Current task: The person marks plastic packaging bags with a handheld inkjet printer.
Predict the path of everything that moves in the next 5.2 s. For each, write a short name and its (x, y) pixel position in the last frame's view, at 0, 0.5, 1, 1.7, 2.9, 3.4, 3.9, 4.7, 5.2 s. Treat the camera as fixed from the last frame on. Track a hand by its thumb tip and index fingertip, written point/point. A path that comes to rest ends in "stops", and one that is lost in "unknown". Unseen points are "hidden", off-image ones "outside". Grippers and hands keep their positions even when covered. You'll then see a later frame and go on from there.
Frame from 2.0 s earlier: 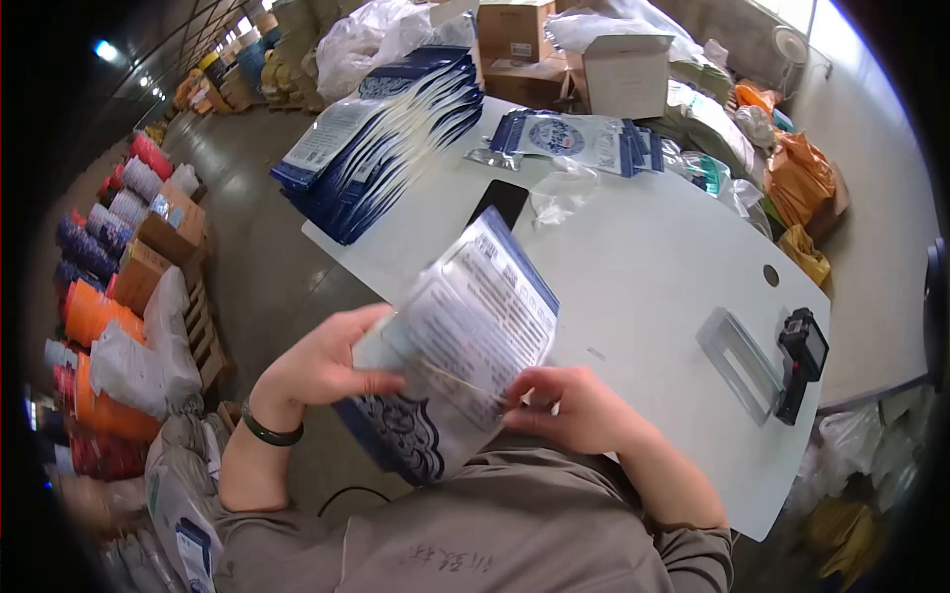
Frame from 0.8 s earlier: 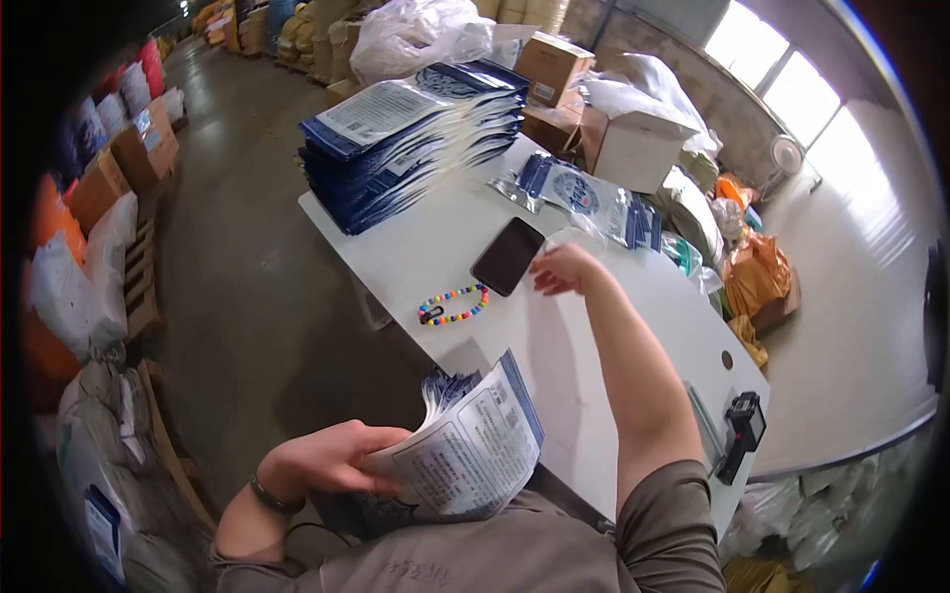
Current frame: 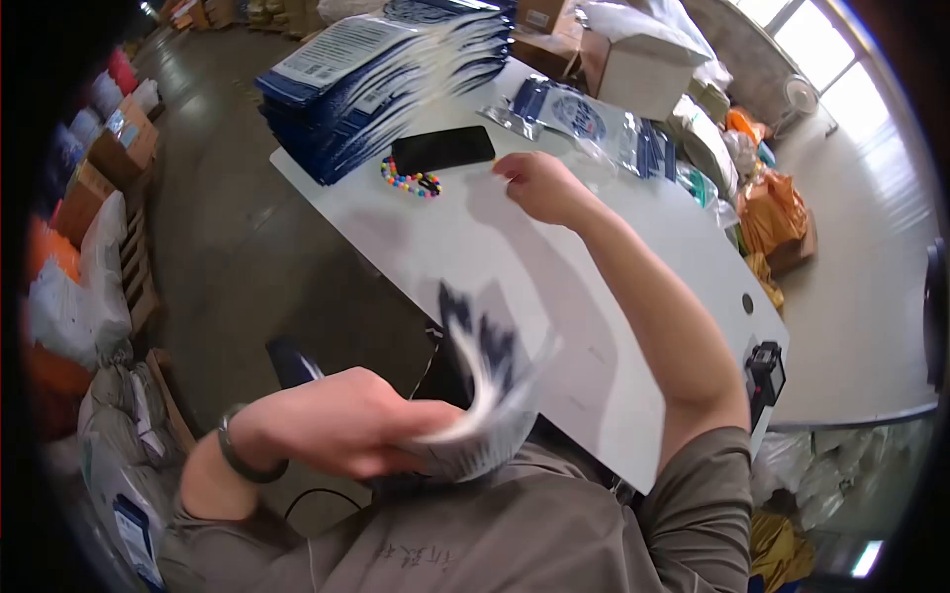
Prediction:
stack of blue and white packaging bags: (468, 400) (573, 435) (624, 447) (602, 396) (596, 329) (622, 346) (627, 380) (671, 383) (683, 387)
slotted metal guide plate: (728, 379) (728, 379) (728, 379) (728, 379) (728, 379) (730, 387) (734, 237) (591, 264) (591, 264)
left hand: (418, 467)/(466, 430) (607, 460)/(639, 467) (657, 433)/(680, 443) (601, 423)/(621, 425) (629, 300)/(621, 300) (656, 329)/(647, 320) (658, 360)/(653, 334) (691, 381)/(687, 369) (706, 414)/(725, 377)
right hand: (510, 189)/(498, 171) (644, 389)/(610, 402) (692, 453)/(672, 403) (660, 403)/(637, 379) (663, 409)/(660, 406) (690, 356)/(701, 359) (723, 281)/(730, 277) (704, 389)/(712, 377) (699, 455)/(725, 439)

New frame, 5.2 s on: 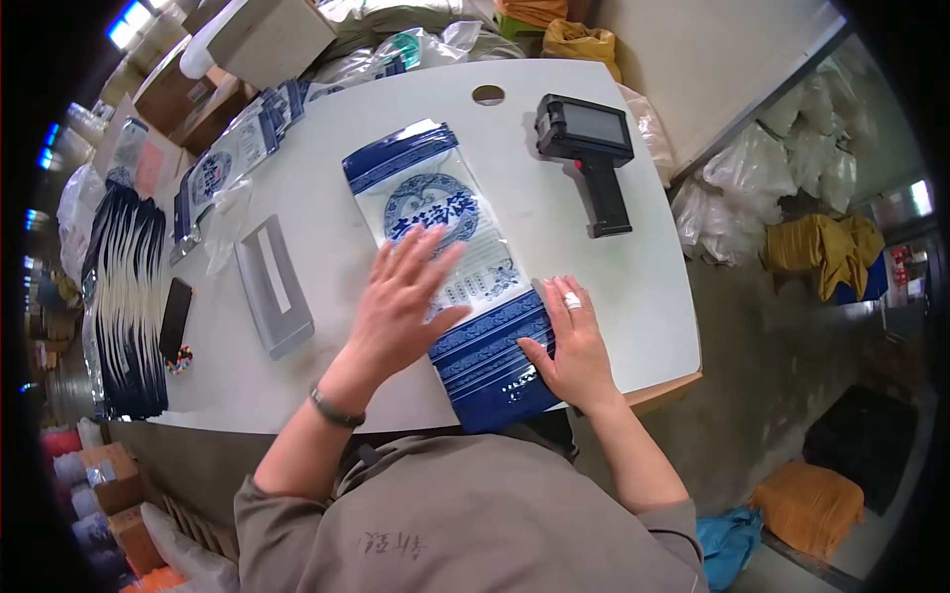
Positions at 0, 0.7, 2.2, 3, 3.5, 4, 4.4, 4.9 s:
stack of blue and white packaging bags: (453, 274) (444, 268) (437, 242) (437, 242) (438, 253) (446, 276) (456, 306) (456, 306)
black handheld inkjet printer: (586, 151) (586, 151) (586, 151) (569, 147) (519, 176) (536, 231) (605, 257) (567, 284)
left hand: (462, 302)/(443, 239) (428, 368)/(431, 329) (192, 318)/(171, 317) (390, 307)/(381, 277) (417, 295)/(405, 255) (421, 331)/(379, 281) (298, 306)/(239, 293) (261, 328)/(238, 321)
right hand: (522, 339)/(552, 284) (514, 323)/(539, 278) (500, 245)/(535, 187) (563, 169)/(560, 169) (516, 209)/(498, 203) (526, 269)/(525, 242) (575, 299)/(566, 240) (535, 343)/(536, 285)

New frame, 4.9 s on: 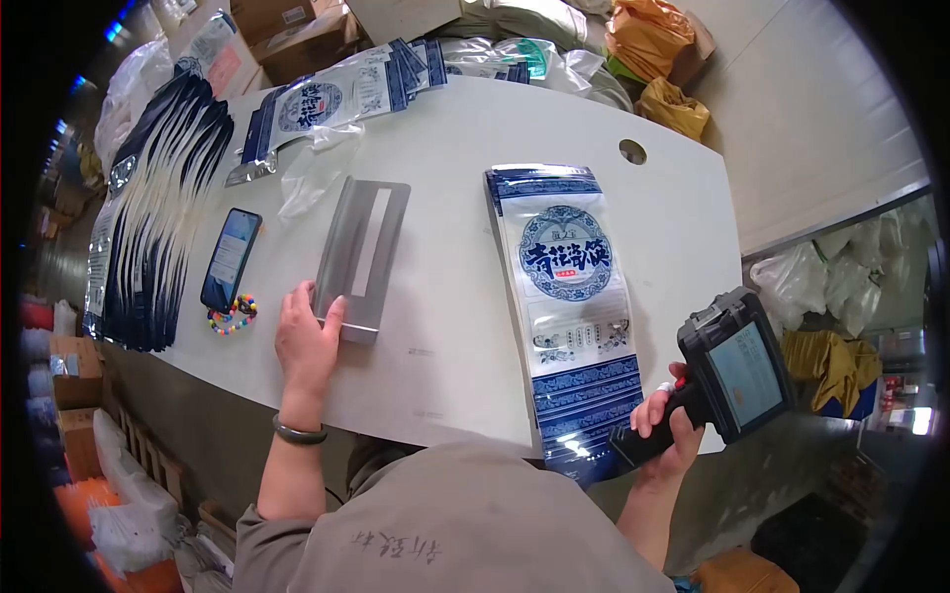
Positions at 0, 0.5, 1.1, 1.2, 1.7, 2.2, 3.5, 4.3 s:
slotted metal guide plate: (361, 256) (329, 259) (554, 317) (564, 317) (565, 304) (568, 306) (565, 308) (593, 417)
black handheld inkjet printer: (720, 378) (738, 385) (743, 429) (744, 434) (723, 429) (705, 400) (674, 329) (728, 407)
left hand: (340, 302)/(309, 283) (278, 284)/(280, 281) (483, 317)/(492, 290) (504, 312)/(514, 287) (508, 305)/(480, 275) (513, 317)/(506, 281) (506, 304)/(500, 271) (521, 368)/(521, 347)
right hand: (680, 415)/(675, 363) (675, 430)/(669, 366) (681, 440)/(682, 408) (679, 442)/(683, 416) (665, 446)/(668, 403) (648, 434)/(652, 411) (653, 359)/(657, 361) (692, 435)/(695, 389)

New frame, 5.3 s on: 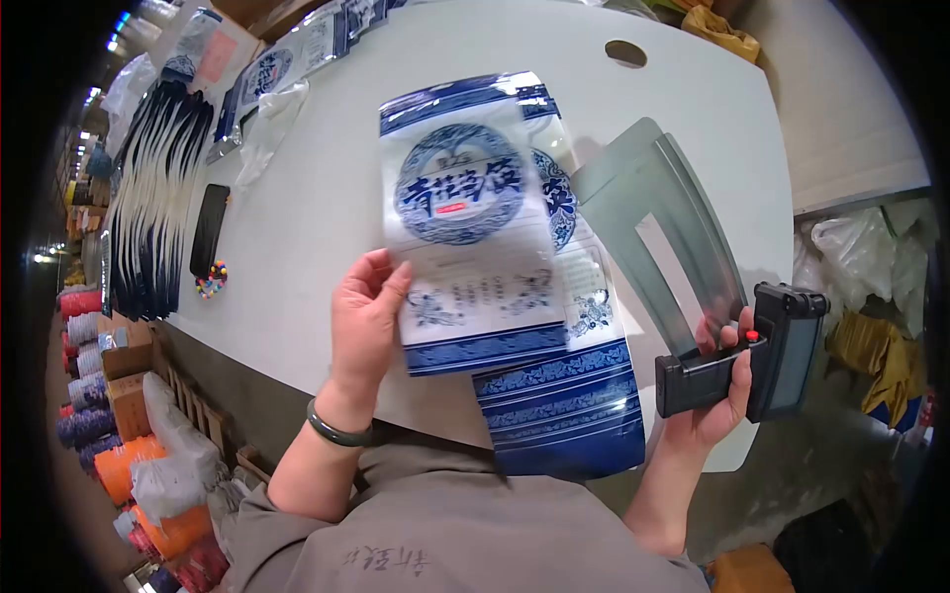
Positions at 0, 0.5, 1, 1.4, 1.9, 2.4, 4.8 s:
slotted metal guide plate: (663, 245) (673, 241) (655, 231) (636, 269) (637, 300) (648, 268) hidden
black handheld inkjet printer: (764, 359) (760, 372) (757, 373) (766, 334) (763, 317) (760, 353) hidden
single blue and white packaging bag: (472, 230) (342, 237) stops
left hand: (410, 264)/(404, 243) (274, 278)/(260, 254) (349, 407)/(347, 405) (382, 302)/(382, 299) (369, 291)/(374, 290) (335, 329)/(352, 318) unknown
right hand: (747, 359)/(748, 313) (747, 357)/(749, 319) (737, 364)/(746, 332) (740, 352)/(735, 309) (735, 350)/(733, 309) (737, 371)/(741, 320) unknown

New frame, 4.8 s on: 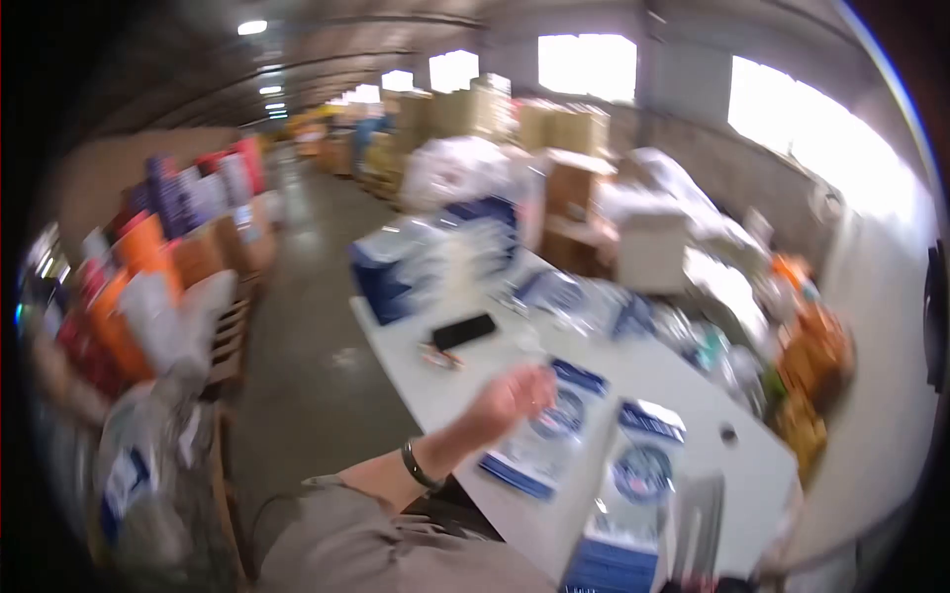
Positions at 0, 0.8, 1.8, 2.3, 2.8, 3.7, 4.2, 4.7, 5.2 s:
stack of blue and white packaging bags: (631, 504) (643, 511) (657, 493) stops
slotted metal guide plate: hidden (692, 534) (681, 536) (674, 531) (639, 523) (656, 494) (652, 499) (649, 497) (635, 493)
black handheld inkjet printer: hidden outside outside outside (715, 574) (714, 583) (734, 575) (712, 549) (675, 523)

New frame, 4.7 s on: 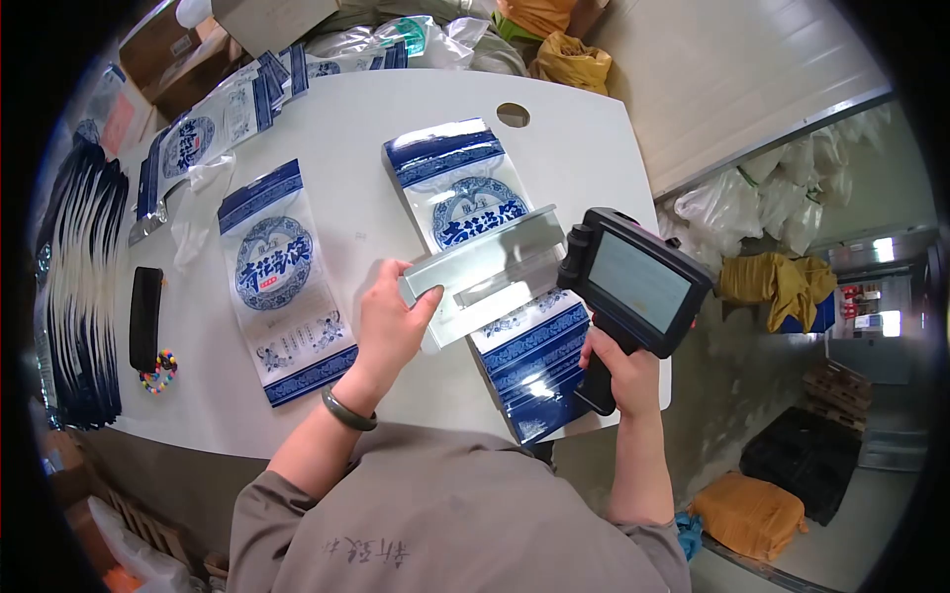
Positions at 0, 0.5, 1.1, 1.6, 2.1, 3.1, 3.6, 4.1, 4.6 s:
slotted metal guide plate: (484, 276) (460, 286) (467, 283) (505, 334) (497, 360) (496, 363) (505, 340) (482, 263) (462, 269)
black handheld inkjet printer: (631, 296) (554, 297) (554, 274) (672, 305) (637, 334) (629, 330) (656, 301) (653, 301) (571, 285)
single blue and white packaging bag: hidden hidden hidden hidden (478, 231) (270, 284) stops
left hand: (437, 290)/(414, 278) (432, 284)/(411, 273) (427, 283)/(411, 272) (438, 332)/(426, 318) (447, 247)/(412, 236) (350, 303)/(350, 288) (438, 320)/(443, 311) (431, 264)/(417, 248) (427, 260)/(416, 249)
right hand: (593, 333)/(593, 319) (538, 348)/(540, 331) (555, 322)/(559, 317) (644, 331)/(626, 304) (601, 357)/(593, 330) (602, 352)/(591, 325) (618, 327)/(609, 299) (617, 333)/(610, 306) (541, 332)/(544, 319)

